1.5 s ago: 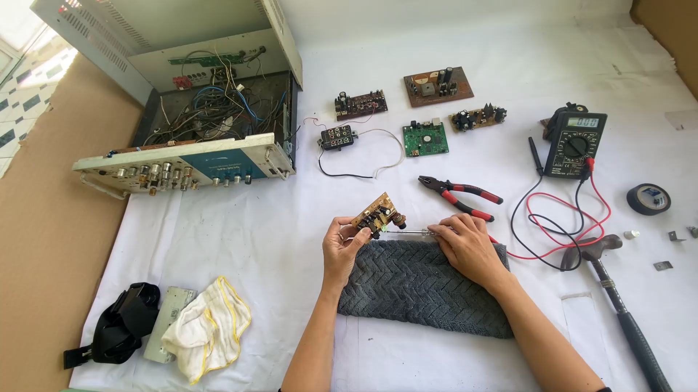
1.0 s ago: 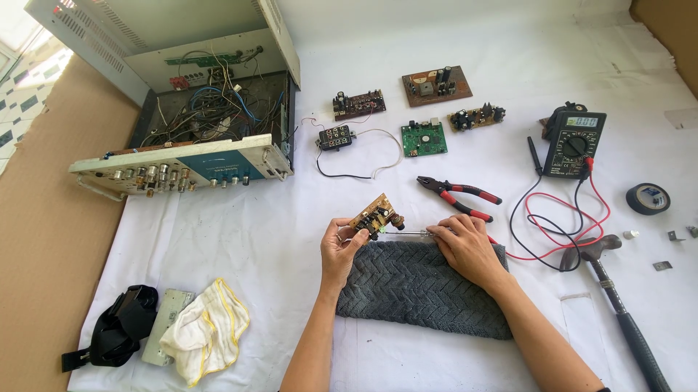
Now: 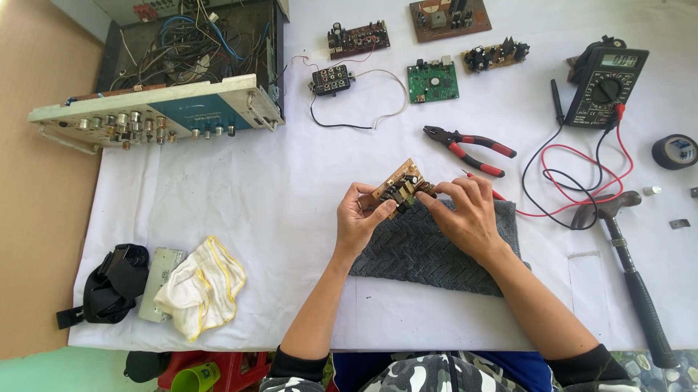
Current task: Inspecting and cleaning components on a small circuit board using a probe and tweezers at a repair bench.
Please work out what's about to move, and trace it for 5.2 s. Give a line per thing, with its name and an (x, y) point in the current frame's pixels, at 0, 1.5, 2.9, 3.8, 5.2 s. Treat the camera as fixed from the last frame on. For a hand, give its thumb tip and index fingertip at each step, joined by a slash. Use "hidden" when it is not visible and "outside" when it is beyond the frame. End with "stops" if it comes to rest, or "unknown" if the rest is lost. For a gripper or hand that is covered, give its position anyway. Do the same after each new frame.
small tan circuit board with knob: (400, 188) (404, 195) (397, 175) (372, 169) (377, 171)
left hand: (398, 202)/(383, 194) (409, 208)/(391, 202) (385, 201)/(386, 189) (359, 185)/(349, 180) (373, 189)/(357, 185)
right hand: (432, 199)/(419, 196) (424, 203)/(424, 202) (439, 188)/(438, 183) (440, 194)/(446, 187) (437, 198)/(439, 191)

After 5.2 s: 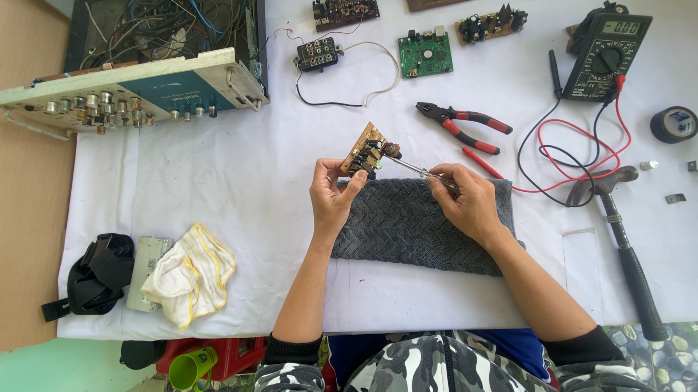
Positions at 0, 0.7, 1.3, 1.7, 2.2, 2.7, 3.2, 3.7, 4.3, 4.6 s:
small tan circuit board with knob: (368, 151) (369, 154) (370, 155) (370, 154) (371, 154) (369, 154) (370, 154) (354, 145) (343, 143) (348, 144)
clear-handled tester screwdriver: (428, 174) (433, 170) (435, 172) (437, 174) (445, 174) (444, 175) (447, 175) (441, 178) (442, 187) (442, 187)
tiny dark electronic component: hidden hidden hidden hidden hidden hidden hidden (399, 163) (391, 164) (410, 153)
left hand: (364, 170)/(347, 166) (372, 175)/(353, 168) (372, 175)/(354, 168) (371, 175)/(354, 167) (371, 175)/(354, 167) (368, 175)/(352, 166) (369, 176)/(353, 166) (349, 164)/(336, 159) (335, 155)/(324, 154) (336, 155)/(326, 156)
right hand: (431, 178)/(432, 170) (437, 182)/(425, 179) (436, 183)/(426, 178) (424, 184)/(429, 174) (429, 184)/(419, 183) (427, 184)/(424, 176) (425, 182)/(426, 171) (426, 181)/(426, 176) (395, 163)/(394, 161) (413, 155)/(411, 153)

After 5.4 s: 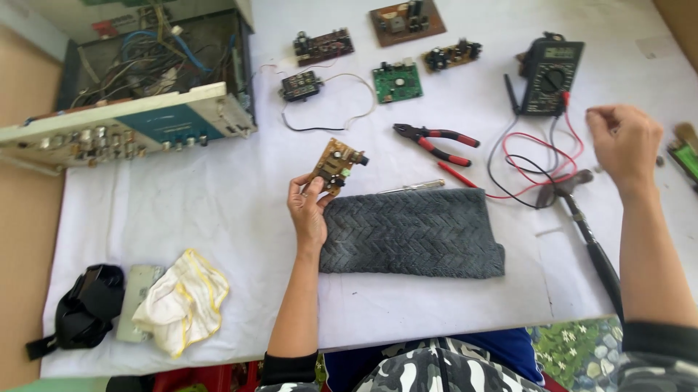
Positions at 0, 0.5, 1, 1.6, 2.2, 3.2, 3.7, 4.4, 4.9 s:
small tan circuit board with knob: (336, 167) (332, 169) (337, 174) (346, 173) (340, 174) (370, 165) (366, 167) (351, 162) (359, 168)
clear-handled tester screwdriver: (414, 187) (379, 205) (388, 205) (392, 195) (397, 174) (457, 180) (445, 178) (432, 186) hidden
left hand: (319, 180)/(314, 179) (312, 177)/(308, 174) (310, 176)/(319, 174) (316, 178)/(331, 170) (310, 176)/(328, 167) (346, 163)/(359, 149) (356, 169)/(357, 153) (353, 179)/(343, 154) (354, 187)/(349, 163)
right hand: (593, 115)/(590, 114) (407, 198)/(405, 185) (406, 198)/(407, 183) (408, 193)/(400, 181) (420, 180)/(415, 162) (432, 185)/(428, 176) (426, 184)/(433, 171) (471, 166)/(500, 147) (432, 200)/(456, 185)

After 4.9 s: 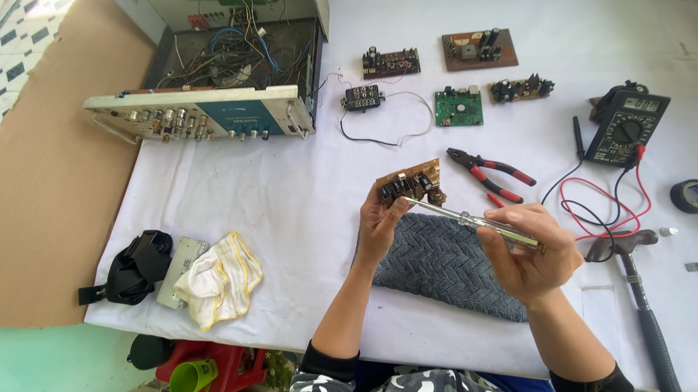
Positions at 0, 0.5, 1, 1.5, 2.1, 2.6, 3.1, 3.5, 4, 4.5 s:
small tan circuit board with knob: (411, 184) (401, 185) (401, 188) (405, 194) (405, 196) (401, 195) (399, 195) (399, 196) (404, 199) (412, 208)
clear-handled tester screwdriver: (476, 222) (504, 216) (500, 216) (489, 218) (486, 217) (493, 209) (487, 209) (487, 201) (479, 200) (479, 194)
left hand: (404, 201)/(402, 178) (386, 192)/(389, 174) (384, 194)/(387, 177) (390, 202)/(393, 185) (387, 199)/(393, 185) (386, 197)/(390, 184) (390, 202)/(392, 186) (393, 199)/(393, 190) (397, 203)/(399, 191) (402, 210)/(407, 198)
right hand: (485, 229)/(515, 219) (515, 209)/(537, 209) (511, 209)/(541, 208) (494, 214)/(516, 207) (496, 211)/(524, 209) (506, 200)/(537, 195) (495, 207)/(522, 198) (496, 198)/(521, 186) (491, 196)/(514, 184) (487, 173)/(500, 173)

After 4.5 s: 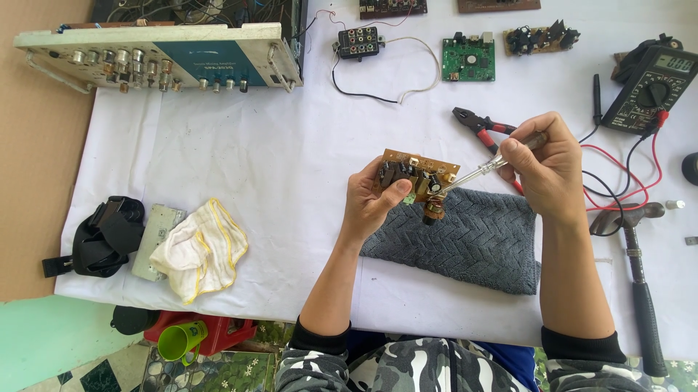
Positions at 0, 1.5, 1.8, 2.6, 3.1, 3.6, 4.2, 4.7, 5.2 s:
small tan circuit board with knob: (418, 180) (399, 143) (399, 143) (446, 174) (450, 177) (447, 184) (467, 212) (428, 188) (410, 190)
clear-handled tester screwdriver: (493, 164) (466, 168) (465, 166) hidden hidden hidden (465, 176) stops
left hand: (407, 181)/(412, 167) (390, 147)/(379, 138) (398, 148)/(384, 141) (455, 192)/(437, 174) (455, 195)/(451, 166) (455, 205)/(445, 166) (487, 237)/(474, 190) (411, 203)/(418, 181) (393, 196)/(398, 189)
right hand: (504, 140)/(519, 140) (486, 161)/(492, 163) (469, 172)/(481, 171) (460, 185)/(476, 163) (469, 182)/(483, 168) (473, 189)/(496, 175) (488, 190)/(494, 186) (493, 189)/(488, 189) (475, 204)/(471, 202)

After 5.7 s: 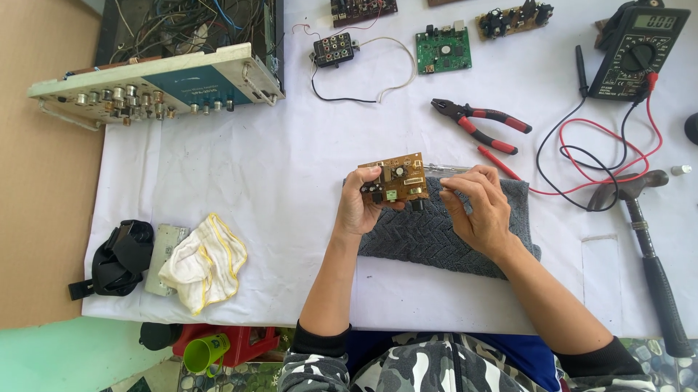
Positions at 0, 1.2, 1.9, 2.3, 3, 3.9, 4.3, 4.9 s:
small tan circuit board with knob: (394, 181) (402, 192) (398, 189) (397, 187) (386, 179) (409, 190) stops
left hand: (381, 168)/(398, 171) (399, 181)/(410, 179) (384, 181)/(392, 175) (395, 179)/(404, 173) (382, 180)/(388, 176) (415, 204)/(420, 179) (412, 205)/(419, 183) (409, 201)/(416, 185)
right hand: (443, 188)/(442, 180) (434, 187)/(438, 183) (438, 188)/(440, 176) (437, 186)/(429, 179) (459, 164)/(455, 157) (438, 183)/(435, 176) stops

